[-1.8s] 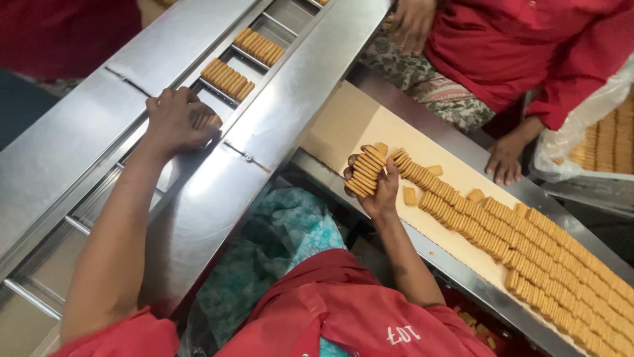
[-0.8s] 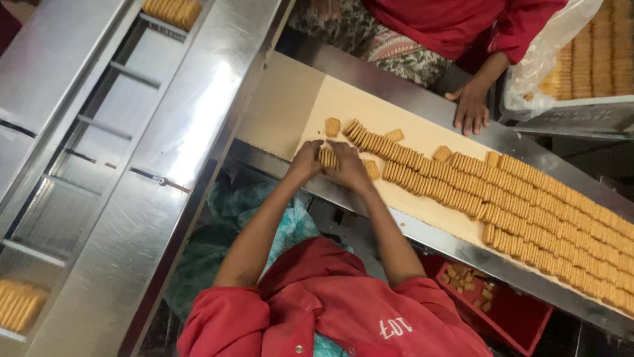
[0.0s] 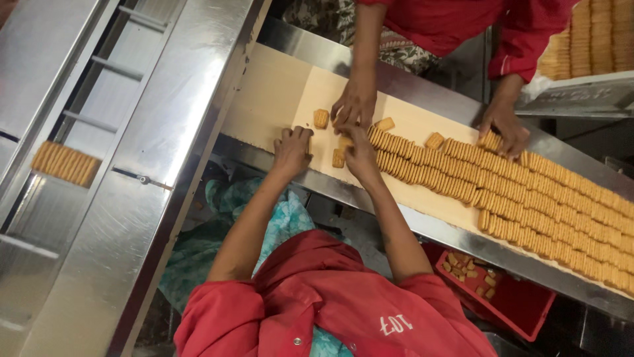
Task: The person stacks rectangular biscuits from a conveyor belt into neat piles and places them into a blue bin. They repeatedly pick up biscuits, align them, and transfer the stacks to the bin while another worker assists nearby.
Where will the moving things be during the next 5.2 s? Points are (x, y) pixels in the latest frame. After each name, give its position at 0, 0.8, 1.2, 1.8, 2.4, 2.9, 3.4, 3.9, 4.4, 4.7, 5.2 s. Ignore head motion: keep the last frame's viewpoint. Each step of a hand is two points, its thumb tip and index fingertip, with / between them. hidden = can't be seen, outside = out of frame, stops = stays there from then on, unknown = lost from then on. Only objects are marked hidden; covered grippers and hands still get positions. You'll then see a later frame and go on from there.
stack of biscuits: (305, 147) (353, 162) (319, 133) hidden hidden hidden hidden hidden hidden hidden hidden
stack of biscuits: hidden hidden hidden hidden (398, 171) (374, 176) (373, 181) (114, 171) (223, 179) (272, 183) (337, 187)
stack of biscuits: hidden hidden hidden hidden (427, 182) (406, 186) (391, 189) (130, 81) (12, 32) (105, 22) hidden
left hand: (309, 159)/(310, 135) (347, 164)/(351, 149) (308, 122)/(303, 101) (61, 82)/(60, 67) (368, 160)/(368, 123) (376, 191)/(377, 157) (376, 195)/(381, 169) (129, 183)/(111, 152) (58, 242)/(39, 226) (119, 248)/(112, 223) (340, 201)/(348, 191)
right hand: (349, 150)/(340, 129) (353, 178)/(363, 148) (307, 140)/(313, 112) (208, 218)/(185, 209) (396, 201)/(433, 182) (400, 201)/(420, 179) (376, 196)/(390, 174) (134, 106)/(120, 61) outside/(26, 19) (227, 95)/(227, 69) (420, 207)/(429, 182)

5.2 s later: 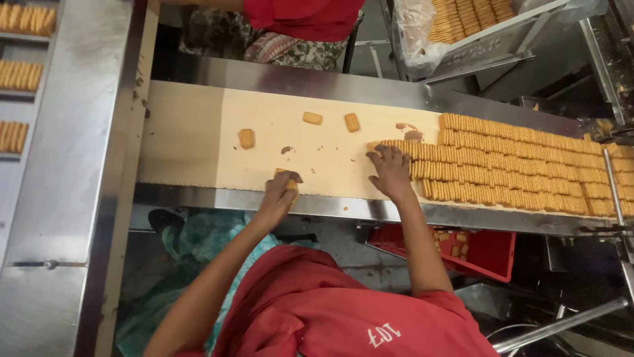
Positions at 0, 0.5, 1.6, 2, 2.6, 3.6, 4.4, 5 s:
stack of biscuits: (286, 180) (317, 173) (3, 157) hidden hidden hidden hidden hidden
stack of biscuits: hidden hidden hidden (445, 178) (434, 180) (359, 195) outside outside
stack of biscuits: hidden hidden hidden (477, 180) (467, 182) (372, 197) (34, 111) outside
left hand: (292, 192)/(298, 181) (311, 175)/(309, 161) (104, 127)/(77, 116) (394, 187)/(395, 164) (422, 198)/(426, 174) (352, 211)/(354, 188) (12, 195)/outside (8, 231)/outside
right hand: (372, 178)/(373, 153) (322, 189)/(325, 161) (289, 216)/(296, 185) (461, 180)/(497, 173) (460, 195)/(474, 174) (368, 216)/(374, 186) (49, 133)/(20, 92) outside

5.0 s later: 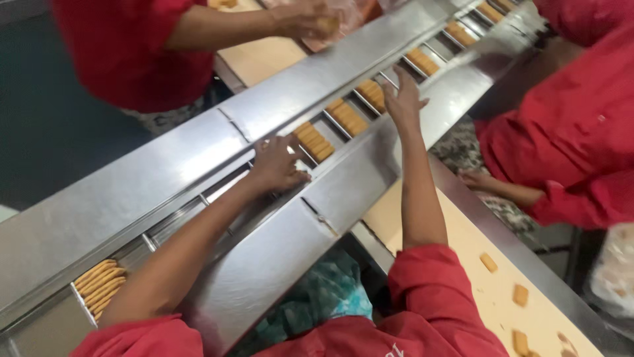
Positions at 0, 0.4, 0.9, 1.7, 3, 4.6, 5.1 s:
stack of biscuits: hidden outside outside (534, 355) (212, 235) hidden hidden
stack of biscuits: hidden outside outside outside (280, 151) hidden hidden
left hand: (311, 180)/(306, 161) (469, 276)/(485, 260) (501, 331)/(520, 328) outside/(511, 337) (234, 233)/(234, 218) outside outside
right hand: (381, 92)/(392, 76) (472, 308)/(504, 297) outside outside/(529, 351) (284, 140)/(301, 127) unknown

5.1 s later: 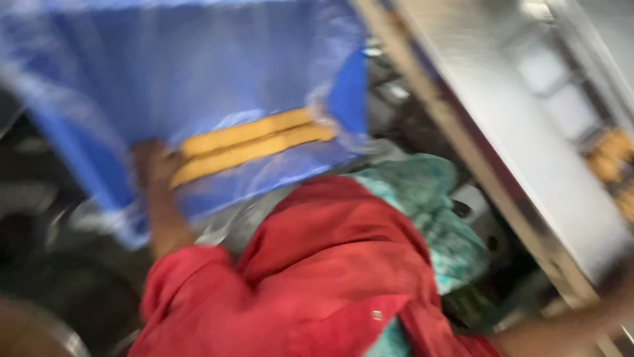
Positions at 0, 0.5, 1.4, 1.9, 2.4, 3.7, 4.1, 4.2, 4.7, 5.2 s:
stack of biscuits: (174, 154) (376, 88) hidden hidden hidden hidden hidden hidden hidden hidden
stack of biscuits: (206, 142) hidden hidden (220, 160) (232, 141) hidden hidden hidden hidden hidden
stack of biscuits: (238, 133) (238, 133) (238, 133) (238, 133) (238, 133) hidden (257, 141) (265, 139) (264, 131) (587, 62)
left hand: (178, 155)/(162, 150) (370, 97)/(362, 73) (373, 105)/(370, 106) (231, 166)/(221, 152) (250, 135)/(236, 118) (439, 46)/(425, 59) (270, 142)/(262, 126) (281, 145)/(270, 129) (290, 121)/(279, 108) (592, 119)/(616, 119)

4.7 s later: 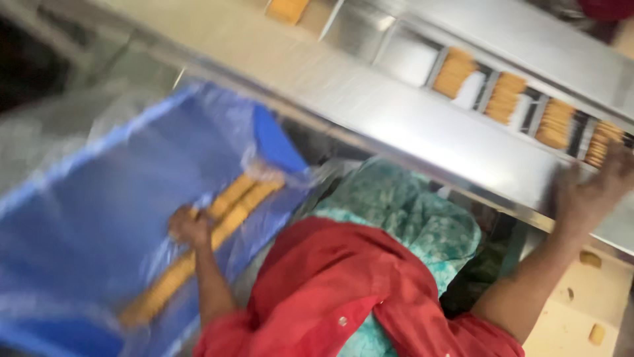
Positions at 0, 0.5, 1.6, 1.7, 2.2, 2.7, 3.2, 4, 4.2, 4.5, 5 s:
stack of biscuits: (196, 216) (419, 56) hidden hidden hidden hidden hidden hidden hidden hidden hidden
stack of biscuits: hidden hidden outside outside outside outside (571, 144) (604, 141) hidden hidden hidden
stack of biscuits: hidden hidden outside outside outside outside (550, 185) outside outside hidden hidden
left hand: (204, 204)/(187, 199) (425, 109)/(441, 103) outside outside outside outside (525, 167)/(566, 150) (561, 156)/(586, 149) (560, 166)/(563, 159) (612, 296)/outside outside
right hand: (579, 180)/(612, 156) (536, 177)/(563, 153) outside outside outside outside (538, 198)/(567, 170) outside outside/(625, 355) outside outside

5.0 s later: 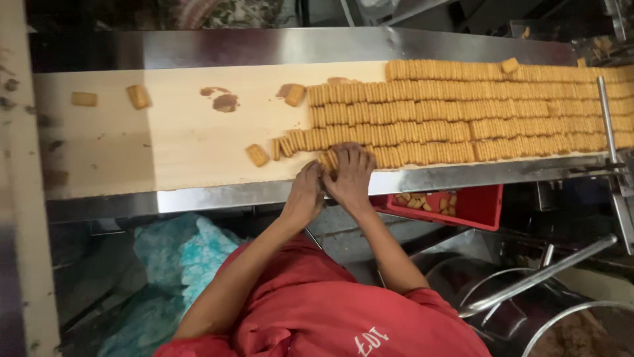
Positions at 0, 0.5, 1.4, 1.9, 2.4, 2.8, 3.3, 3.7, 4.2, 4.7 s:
stack of biscuits: (333, 160) (328, 155) (318, 161) (261, 159) outside outside outside hidden hidden hidden
stack of biscuits: (381, 157) (362, 152) (340, 162) (281, 153) outside outside outside hidden hidden hidden
stack of biscuits: (312, 140) (312, 140) (312, 140) (312, 140) (312, 140) (312, 140) (312, 140) (312, 140) (254, 171) (254, 188)
left hand: (319, 192)/(316, 163) (314, 175)/(311, 146) (323, 174)/(314, 151) (278, 178)/(258, 144) outside outside outside (225, 193)/(198, 167) (205, 174)/(211, 157) (243, 196)/(233, 178)
right hand: (321, 170)/(335, 145) (359, 166)/(374, 143) (336, 176)/(338, 147) (273, 173)/(275, 146) outside outside (177, 270)/(162, 252) (292, 188)/(303, 153) (285, 195)/(283, 169) (244, 218)/(242, 188)

